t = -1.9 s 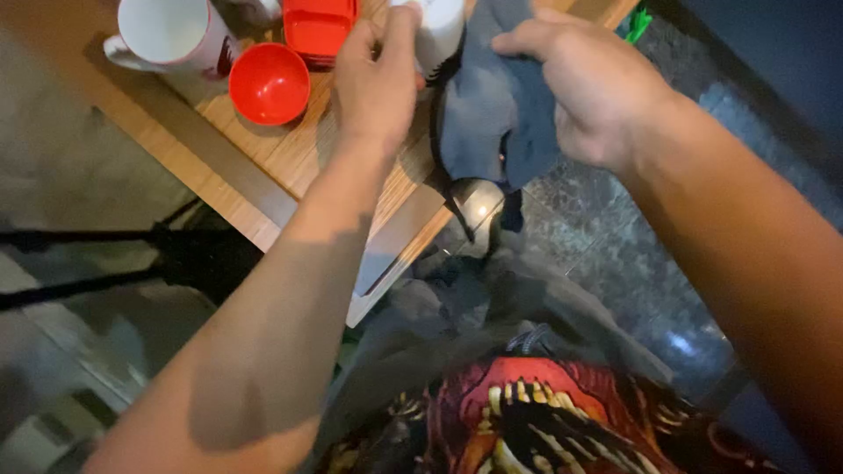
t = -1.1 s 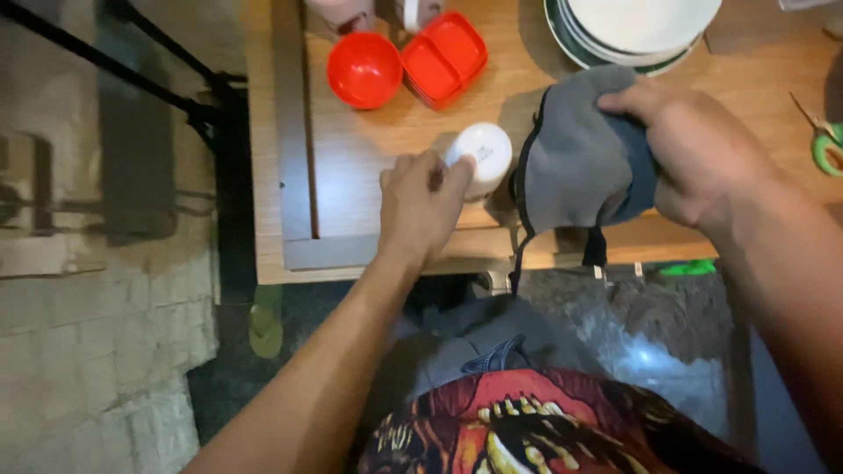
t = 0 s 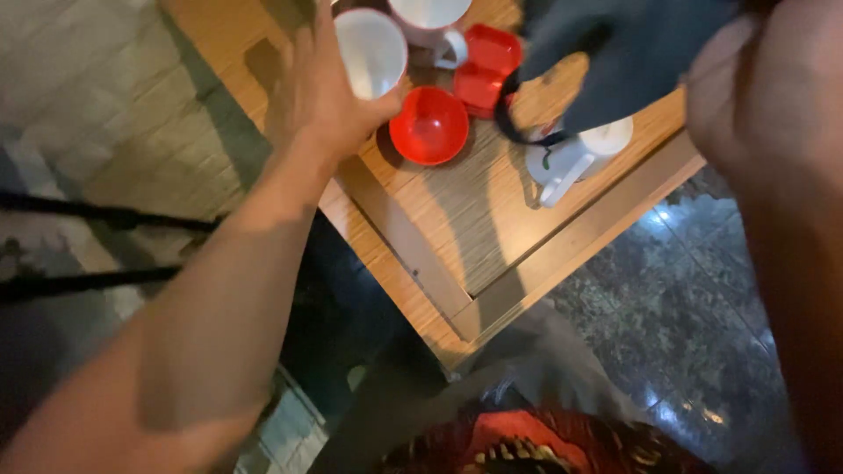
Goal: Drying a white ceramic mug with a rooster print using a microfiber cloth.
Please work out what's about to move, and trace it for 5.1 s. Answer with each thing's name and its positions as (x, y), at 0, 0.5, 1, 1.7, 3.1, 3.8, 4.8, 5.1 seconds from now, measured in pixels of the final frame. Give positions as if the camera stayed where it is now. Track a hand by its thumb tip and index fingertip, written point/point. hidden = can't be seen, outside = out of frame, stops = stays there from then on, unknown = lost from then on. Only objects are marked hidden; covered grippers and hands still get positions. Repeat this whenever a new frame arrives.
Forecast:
white rooster mug: (369, 55) (465, 204) (620, 449) outside outside hidden outside outside
gray and green microfiber cloth: (619, 59) (538, 200) (672, 450) outside outside outside outside outside
left hand: (397, 88)/(324, 5) (428, 164)/(433, 152) (600, 369)/(582, 312) (820, 473)/(734, 439) outside outside outside outside
right hand: (665, 42)/(678, 48) (546, 192)/(499, 129) (737, 470)/(667, 427) outside/(807, 471) outside outside outside/(722, 471) outside

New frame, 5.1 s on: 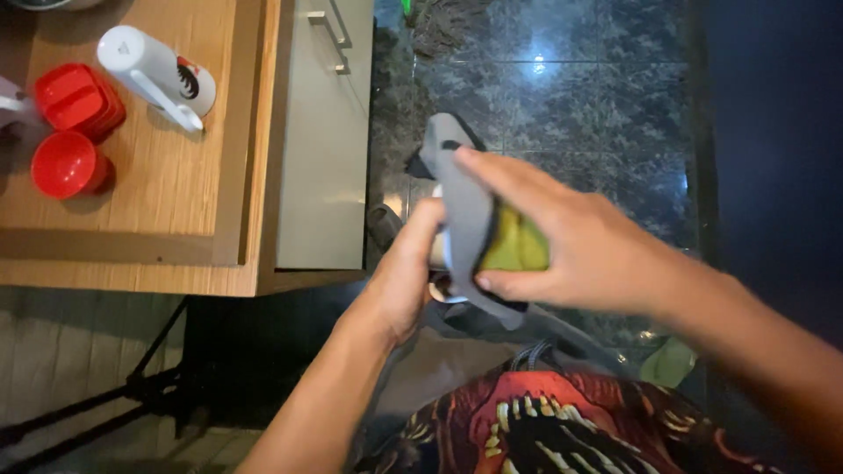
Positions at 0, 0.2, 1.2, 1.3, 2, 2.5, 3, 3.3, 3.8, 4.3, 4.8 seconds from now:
white rooster mug: (443, 250) (441, 240) (433, 195) (432, 190) hidden hidden hidden (428, 129) (442, 160) (455, 190) (424, 172)
gray and green microfiber cloth: (481, 224) (481, 255) (492, 223) (479, 178) (484, 206) (470, 192) (482, 157) (487, 136) (476, 140) (498, 238) (492, 147)
left hand: (436, 192)/(493, 205) (438, 192)/(490, 218) (458, 149)/(471, 160) (424, 127)/(467, 148) (444, 137)/(500, 165) (433, 124)/(455, 148) (439, 121)/(445, 140) (370, 80)/(455, 98) (415, 133)/(432, 142) (462, 162)/(472, 145) (386, 123)/(465, 142)
right hand: (484, 278)/(463, 148) (444, 260)/(436, 143) (480, 178)/(473, 177) (485, 202)/(470, 136) (478, 167)/(475, 140) (437, 221)/(432, 134) (444, 225)/(433, 171) (498, 100)/(460, 107) (451, 183)/(454, 148) (493, 149)/(461, 195) (498, 141)/(485, 150)

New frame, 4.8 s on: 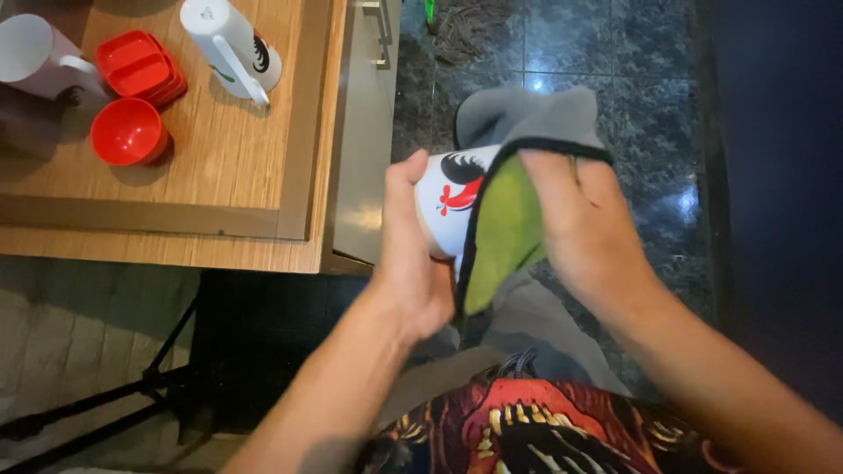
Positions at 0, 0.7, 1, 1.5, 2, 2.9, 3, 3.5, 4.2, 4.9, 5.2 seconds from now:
white rooster mug: (454, 198) (461, 175) (464, 167) (481, 204) (467, 189) (475, 246) (475, 249) (514, 242) (530, 227) (540, 215) (544, 210)
gray and green microfiber cloth: (520, 178) (549, 155) (545, 154) (523, 242) (536, 182) (523, 210) (519, 227) (562, 243) (577, 232) (570, 234) (545, 271)
left hand: (422, 149)/(496, 172) (382, 143)/(458, 156) (384, 134)/(456, 147) (486, 156)/(484, 156) (453, 139)/(487, 173) (465, 208)/(477, 214) (462, 202)/(486, 245) (515, 197)/(526, 250) (559, 182)/(539, 235) (580, 178)/(557, 241) (583, 168)/(554, 224)
right hand: (528, 173)/(512, 179) (529, 174)/(505, 155) (522, 169)/(503, 160) (516, 145)/(486, 180) (525, 176)/(505, 179) (514, 287)/(490, 236) (509, 281)/(491, 232) (555, 241)/(530, 242) (555, 243)/(544, 216) (540, 237)/(543, 215) (563, 241)/(536, 270)

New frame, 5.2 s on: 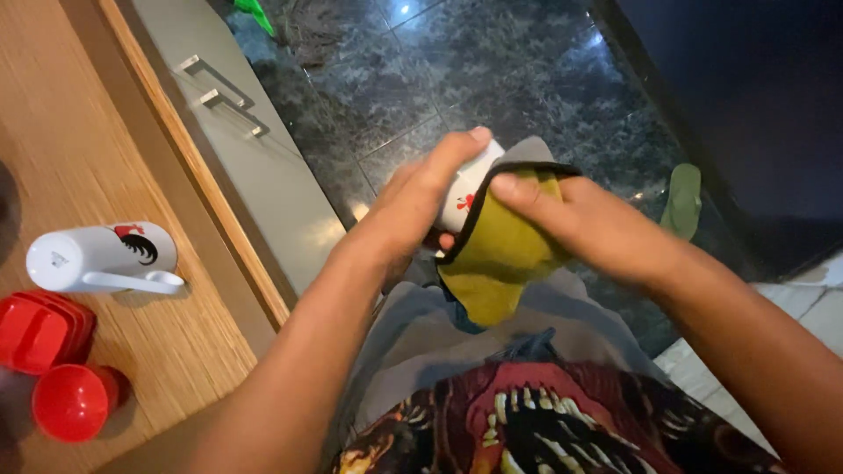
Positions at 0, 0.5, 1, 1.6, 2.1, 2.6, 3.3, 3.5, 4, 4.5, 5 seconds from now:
white rooster mug: (469, 187) (468, 177) (432, 250) (467, 227) (500, 305) (459, 196) (446, 219) (437, 200) (449, 234) (473, 189) (461, 190)
gray and green microfiber cloth: (507, 230) (508, 217) (477, 186) (482, 165) (488, 210) (517, 226) (508, 182) (495, 173) (490, 171) (518, 197) (491, 187)
left hand: (478, 137)/(489, 189) (477, 128)/(483, 184) (436, 150)/(466, 183) (433, 159)/(474, 176) (439, 199)/(488, 234) (412, 107)/(467, 164) (425, 112)/(473, 143) (412, 99)/(460, 132) (421, 113)/(473, 165) (468, 121)/(472, 148) (435, 121)/(468, 169)
right hand: (506, 198)/(502, 230) (507, 189)/(491, 230) (450, 217)/(440, 181) (479, 171)/(459, 184) (479, 231)/(443, 225) (497, 191)/(464, 203) (473, 150)/(467, 166) (454, 126)/(438, 165) (465, 201)/(430, 150) (478, 89)/(446, 163) (467, 240)/(428, 124)

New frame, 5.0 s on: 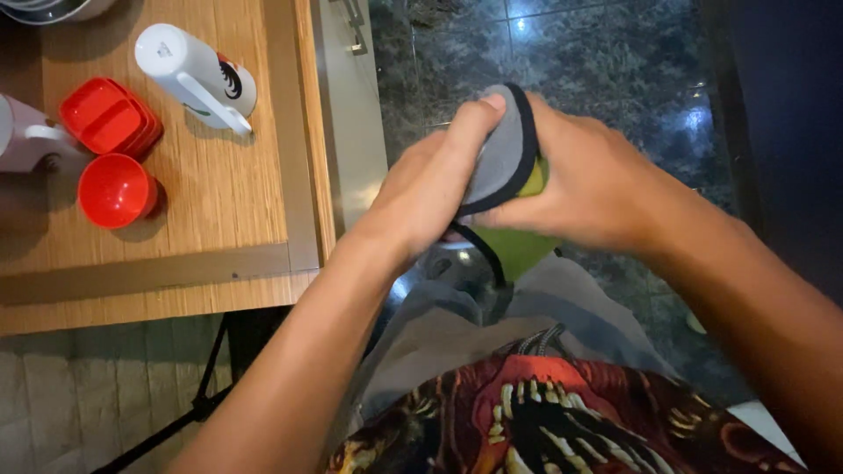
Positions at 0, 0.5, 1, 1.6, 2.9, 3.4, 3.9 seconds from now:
white rooster mug: (479, 171) (469, 169) (457, 183) (456, 217) (447, 172) (447, 167) (484, 187)
gray and green microfiber cloth: (507, 182) (516, 210) (514, 192) (510, 219) (514, 138) (532, 126) (516, 113)
left hand: (478, 98)/(495, 162) (449, 88)/(483, 162) (460, 109)/(483, 162) (449, 146)/(479, 200) (379, 155)/(454, 160) (379, 147)/(459, 149) (409, 149)/(482, 172)
right hand: (467, 220)/(473, 104) (502, 148)/(474, 156) (484, 169)/(489, 184) (472, 187)/(465, 197) (502, 189)/(489, 146) (501, 152)/(485, 112) (520, 118)/(500, 136)

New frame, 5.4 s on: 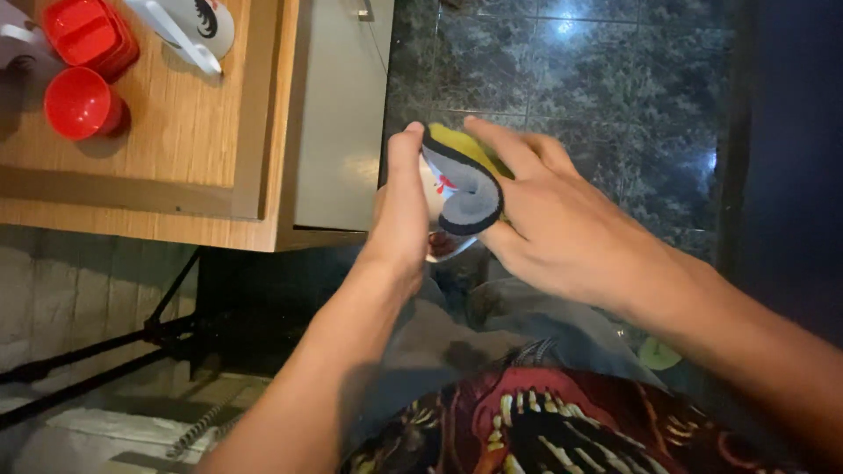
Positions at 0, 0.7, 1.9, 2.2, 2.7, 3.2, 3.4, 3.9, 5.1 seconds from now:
white rooster mug: (436, 191) (455, 202) (461, 213) (473, 191) (437, 235) (430, 238) (427, 201) (443, 195) (510, 219)
gray and green microfiber cloth: (468, 178) (504, 200) (505, 254) (486, 208) (486, 239) (471, 239) (475, 217) (491, 210) (542, 257)
left hand: (412, 127)/(464, 165) (445, 125)/(517, 158) (461, 157)/(475, 207) (476, 146)/(482, 205) (433, 176)/(476, 213) (428, 171)/(473, 206) (411, 154)/(451, 199) (434, 141)/(463, 200) (512, 159)/(516, 192)
right hand: (475, 218)/(453, 168) (497, 163)/(487, 159) (505, 197)/(484, 228) (456, 260)/(477, 168) (471, 185)/(455, 211) (453, 202)/(452, 188) (472, 230)/(457, 184) (479, 217)/(481, 169) (542, 169)/(494, 195)

